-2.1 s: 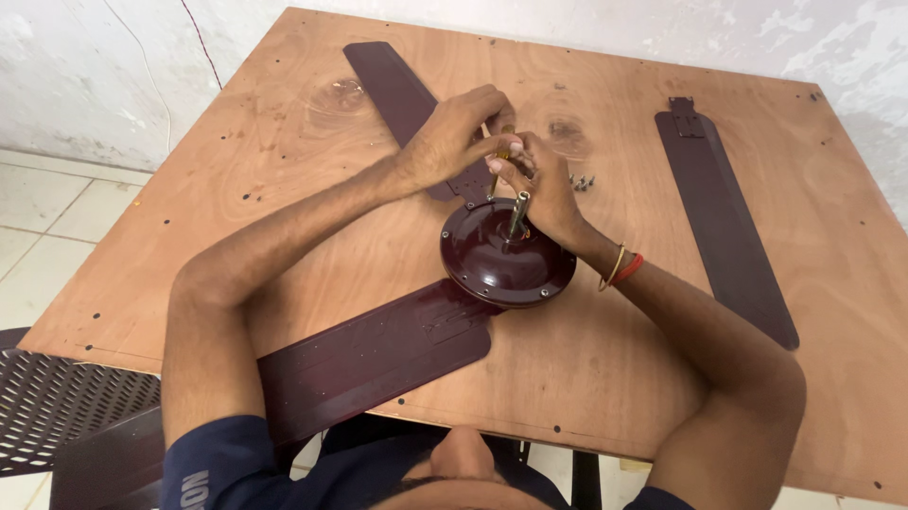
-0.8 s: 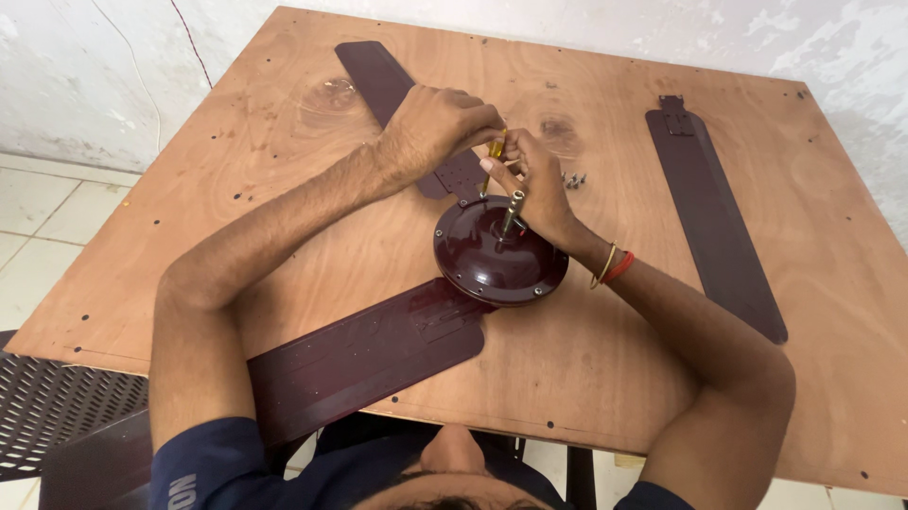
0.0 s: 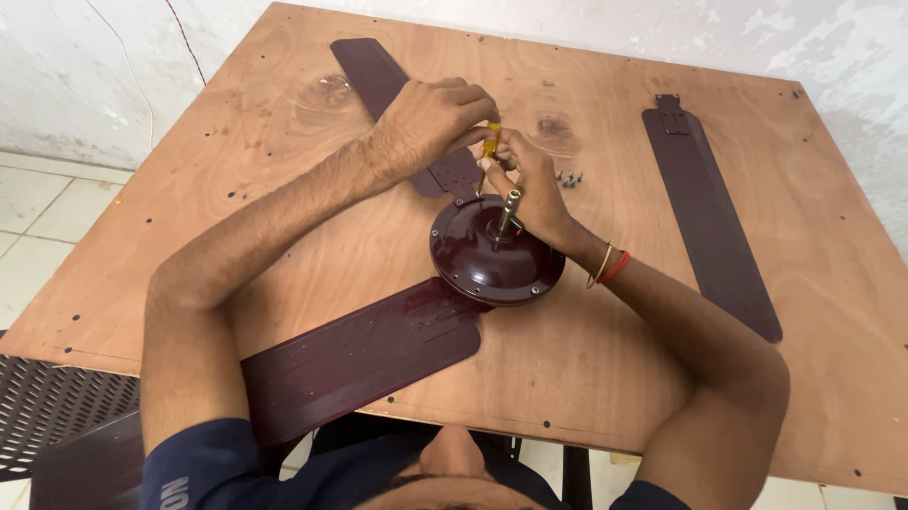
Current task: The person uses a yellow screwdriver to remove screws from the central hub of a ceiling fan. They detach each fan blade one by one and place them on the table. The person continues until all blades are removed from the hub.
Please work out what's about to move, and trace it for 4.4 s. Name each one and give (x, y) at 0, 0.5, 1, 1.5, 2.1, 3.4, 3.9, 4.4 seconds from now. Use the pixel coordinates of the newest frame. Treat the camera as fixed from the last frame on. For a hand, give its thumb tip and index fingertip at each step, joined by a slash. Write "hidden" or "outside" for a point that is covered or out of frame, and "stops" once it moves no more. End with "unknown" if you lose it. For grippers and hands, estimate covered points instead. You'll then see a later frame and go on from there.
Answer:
yellow-handled screwdriver: (490, 146) (491, 146) (490, 148) (488, 152) (485, 150) (444, 206) stops
left hand: (491, 139)/(485, 119) (492, 140)/(484, 118) (492, 142)/(483, 119) (492, 142)/(490, 124) (488, 132)/(483, 120) (435, 245)/(434, 211) stops
right hand: (484, 162)/(482, 139) (485, 161)/(486, 128) (482, 165)/(485, 130) (483, 167)/(488, 138) (471, 185)/(475, 167) (471, 193)/(477, 180) (477, 194)/(473, 185) (481, 195)/(472, 186)

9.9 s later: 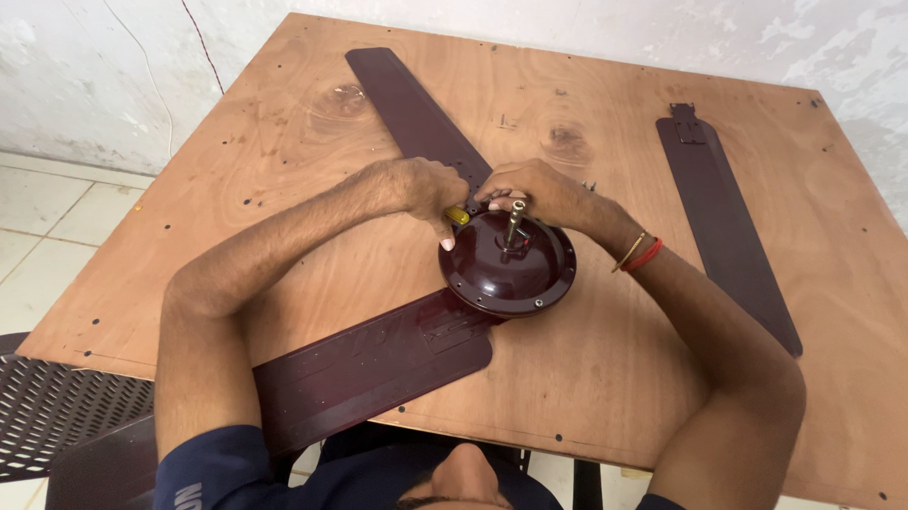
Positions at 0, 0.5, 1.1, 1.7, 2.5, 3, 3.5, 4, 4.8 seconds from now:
small metal screw: hidden hidden hidden hidden (504, 174) (597, 148) (593, 171) (589, 180) hidden
right hand: (489, 205)/(480, 198) (492, 206)/(481, 201) (492, 204)/(480, 198) (491, 206)/(480, 200) (509, 180)/(494, 173) (600, 149)/(598, 139) (597, 167)/(593, 163) (593, 173)/(590, 169) (495, 140)/(503, 142)

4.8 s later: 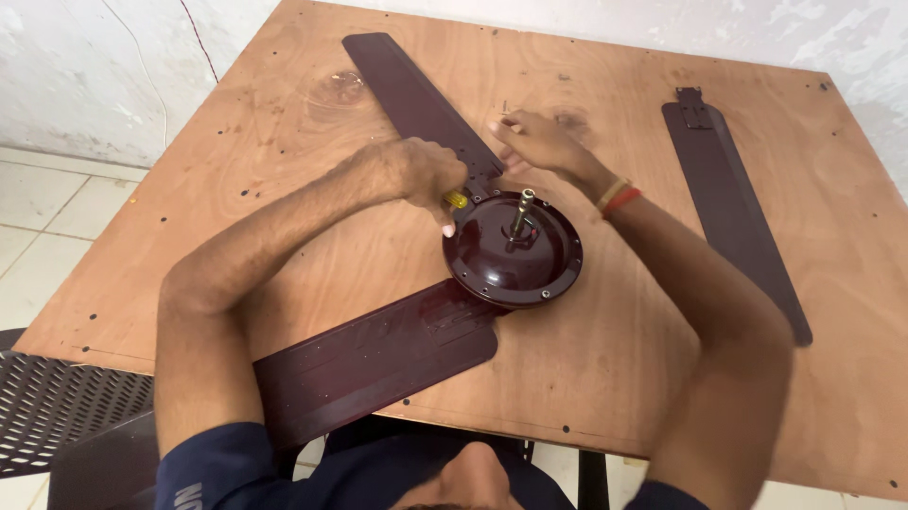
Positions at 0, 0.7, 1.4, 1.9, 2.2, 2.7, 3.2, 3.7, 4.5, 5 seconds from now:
yellow-handled screwdriver: (455, 198) (449, 179) (482, 57) (489, 68) (481, 113) (472, 168) (488, 213) (486, 222) (484, 224) (442, 212)
maroon fan blade: (418, 106) (475, 46) (649, 23) (692, 121) (704, 131) (827, 170) (755, 200) (752, 198) (750, 202) (765, 220)
left hand: (447, 237)/(440, 206) (454, 223)/(432, 183) (540, 68)/(549, 67) (524, 104)/(503, 103) (518, 11)/(500, 17) (490, 180)/(508, 161) (492, 220)/(515, 198) (485, 228)/(505, 209) (486, 232)/(503, 212) (457, 221)/(448, 210)
right hand: (496, 126)/(504, 128) (538, 53)/(528, 79) (656, 91)/(647, 110) (801, 181)/(792, 118) (808, 226)/(808, 160) (789, 221)/(855, 184) (741, 232)/(805, 204) (733, 232)/(785, 213) (735, 223)/(786, 204) (485, 384)/(445, 326)

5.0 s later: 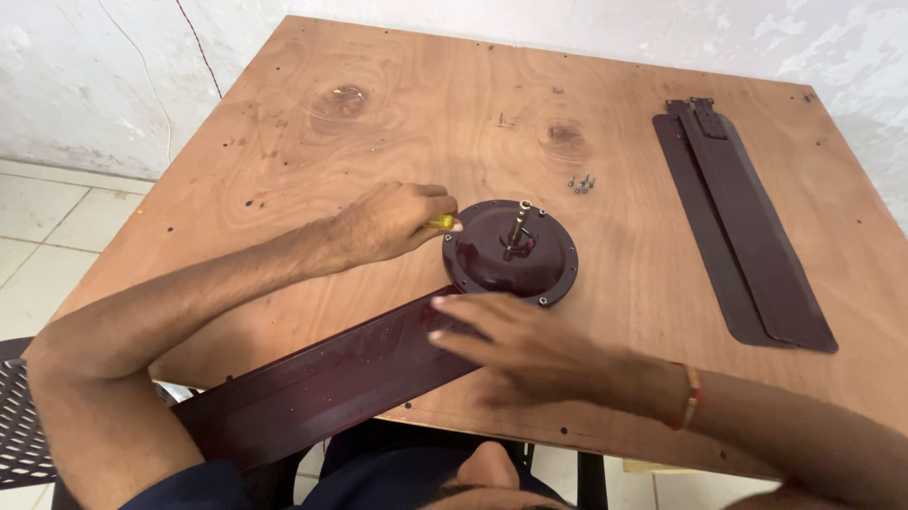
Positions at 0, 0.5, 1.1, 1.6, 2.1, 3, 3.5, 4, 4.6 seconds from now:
yellow-handled screwdriver: (440, 222) (439, 215) (439, 213) (428, 204) (404, 125) (454, 24) (475, 152) (485, 251) (484, 252)
maroon fan blade: (291, 397) (287, 405) (296, 408) (349, 392) (402, 233) (569, 133) (783, 154) (789, 203) (779, 215)
left hand: (455, 232)/(446, 221) (453, 225)/(446, 215) (453, 224)/(446, 210) (447, 214)/(438, 202) (446, 142)/(435, 154) (489, 12)/(490, 40) (499, 157)/(507, 147) (500, 259)/(521, 192) (498, 266)/(524, 200)
right hand: (483, 393)/(443, 335) (359, 440)/(299, 377) (315, 442)/(265, 421) (343, 451)/(308, 404) (403, 246)/(358, 240) (536, 210)/(611, 91) (757, 210)/(825, 158) (769, 245)/(816, 214) (754, 248)/(792, 218)

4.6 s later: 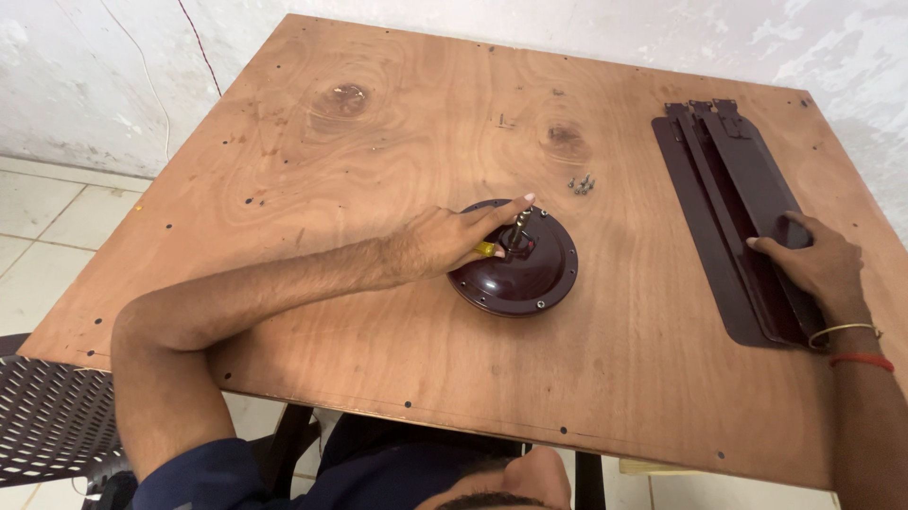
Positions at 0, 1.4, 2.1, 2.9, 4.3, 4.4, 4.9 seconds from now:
yellow-handled screwdriver: (484, 248) (482, 251) (481, 251) (484, 252) (424, 246) (423, 245) (390, 214)
round maroon fan hub: (511, 258) (511, 258) (511, 258) (511, 258) (505, 255) (504, 255) (464, 230)
left hand: (497, 262)/(524, 196) (496, 262)/(522, 199) (496, 262)/(521, 199) (500, 261)/(527, 199) (442, 273)/(461, 213) (439, 272)/(460, 215) (400, 249)/(427, 199)
right hand: (753, 248)/(791, 219) (748, 246)/(783, 222) (749, 248)/(781, 224) (749, 251)/(783, 227) (548, 314)/(557, 224) (548, 316)/(559, 223) (508, 284)/(520, 200)

